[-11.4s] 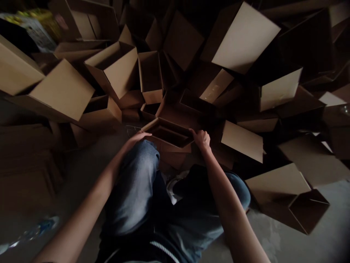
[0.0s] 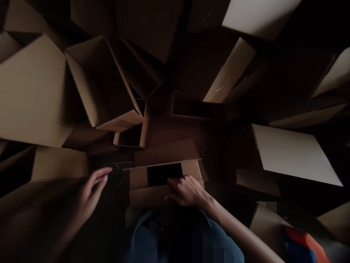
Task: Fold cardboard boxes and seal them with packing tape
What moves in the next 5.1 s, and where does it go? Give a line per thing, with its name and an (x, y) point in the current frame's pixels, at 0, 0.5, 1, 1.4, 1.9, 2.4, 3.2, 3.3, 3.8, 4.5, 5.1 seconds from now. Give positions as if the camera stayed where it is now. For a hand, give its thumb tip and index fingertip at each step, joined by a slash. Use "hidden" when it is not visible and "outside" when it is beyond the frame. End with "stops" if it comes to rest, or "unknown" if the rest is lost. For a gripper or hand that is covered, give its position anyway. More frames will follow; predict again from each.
small brown cardboard box: (164, 178) (178, 158) (178, 159) (178, 162) (178, 164) (178, 163) (177, 165) (177, 165) (178, 165) (178, 161) (177, 161)
left hand: (111, 166)/(114, 160) (176, 139)/(177, 131) (176, 139)/(174, 130) (174, 142)/(174, 135) (173, 169)/(176, 136) (169, 170)/(176, 137) (167, 172)/(174, 143) (167, 172)/(174, 146) (168, 170)/(174, 146) (168, 169)/(174, 150) (176, 175)/(172, 149)
right hand: (165, 197)/(171, 188) (173, 157)/(177, 162) (176, 153)/(181, 159) (171, 149)/(173, 152) (173, 150)/(173, 152) (173, 150)/(173, 152) (172, 151)/(172, 154) (172, 151)/(171, 151) (170, 162)/(167, 162) (178, 144)/(180, 134) (178, 146)/(178, 137)

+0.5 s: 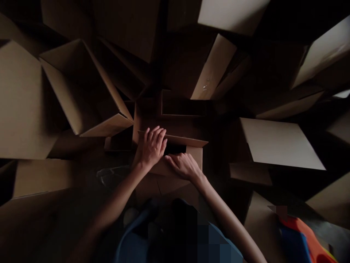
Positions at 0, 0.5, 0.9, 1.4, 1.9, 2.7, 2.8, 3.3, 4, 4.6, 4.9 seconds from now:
small brown cardboard box: (170, 159) (171, 160) (171, 163) (171, 164) (171, 164) (170, 166) (170, 166) (170, 166) (171, 162) stops
left hand: (166, 140)/(167, 131) (167, 140)/(164, 131) (165, 144)/(165, 136) (166, 170)/(166, 138) (162, 172)/(166, 138) (160, 174)/(164, 145) (160, 175)/(165, 148) (161, 172)/(164, 148) (161, 171)/(165, 151) (170, 176)/(163, 150) (170, 174)/(162, 149)
right hand: (165, 159)/(170, 163) (168, 154)/(174, 159) (163, 151)/(166, 153) (166, 151)/(167, 153) (166, 151)/(166, 153) (164, 152)/(166, 155) (165, 152)/(164, 152) (163, 164)/(160, 163) (169, 145)/(171, 135) stops

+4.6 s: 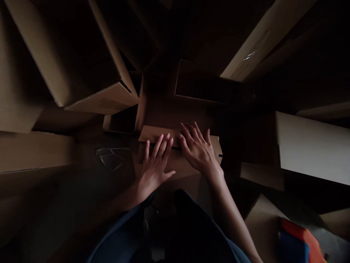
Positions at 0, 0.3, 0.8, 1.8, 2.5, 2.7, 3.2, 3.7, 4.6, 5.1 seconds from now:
left hand: (176, 168)/(173, 139) (176, 166)/(172, 138) (165, 130)/(168, 116) (176, 135)/(172, 118) (174, 136)/(174, 124) (173, 137)/(173, 125) (174, 139)/(175, 126) stops
right hand: (181, 136)/(181, 125) (179, 136)/(183, 124) (181, 137)/(181, 125) (179, 125)/(181, 126) (180, 125)/(180, 135) (179, 127)/(180, 136) (178, 125)/(180, 135) (178, 126)/(178, 131) (181, 124)/(179, 131) (196, 130)/(189, 138)

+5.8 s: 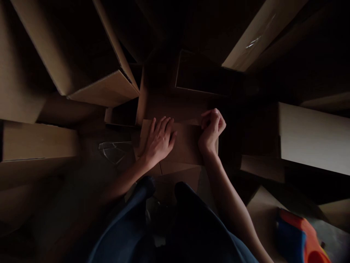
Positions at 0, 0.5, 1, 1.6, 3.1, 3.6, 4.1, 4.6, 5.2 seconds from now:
left hand: (176, 132)/(174, 120) (177, 142)/(181, 129) (179, 160)/(183, 141) (174, 156)/(184, 140) (171, 150)/(162, 125) (163, 146)/(142, 123) (162, 145)/(143, 124) (165, 149)/(150, 124) (174, 164)/(176, 142)
right hand: (220, 107)/(203, 118) (187, 112)/(185, 124) (208, 104)/(192, 116) (214, 103)/(206, 109) (173, 119)/(177, 126) (171, 121)/(175, 126) (169, 125)/(176, 125) stops

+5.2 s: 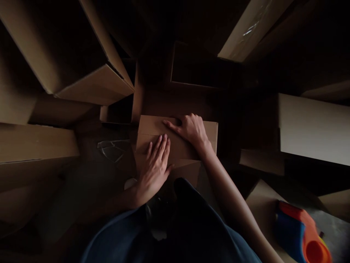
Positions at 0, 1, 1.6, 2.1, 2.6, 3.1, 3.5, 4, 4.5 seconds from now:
left hand: (172, 161)/(172, 138) (162, 153)/(175, 135) stops

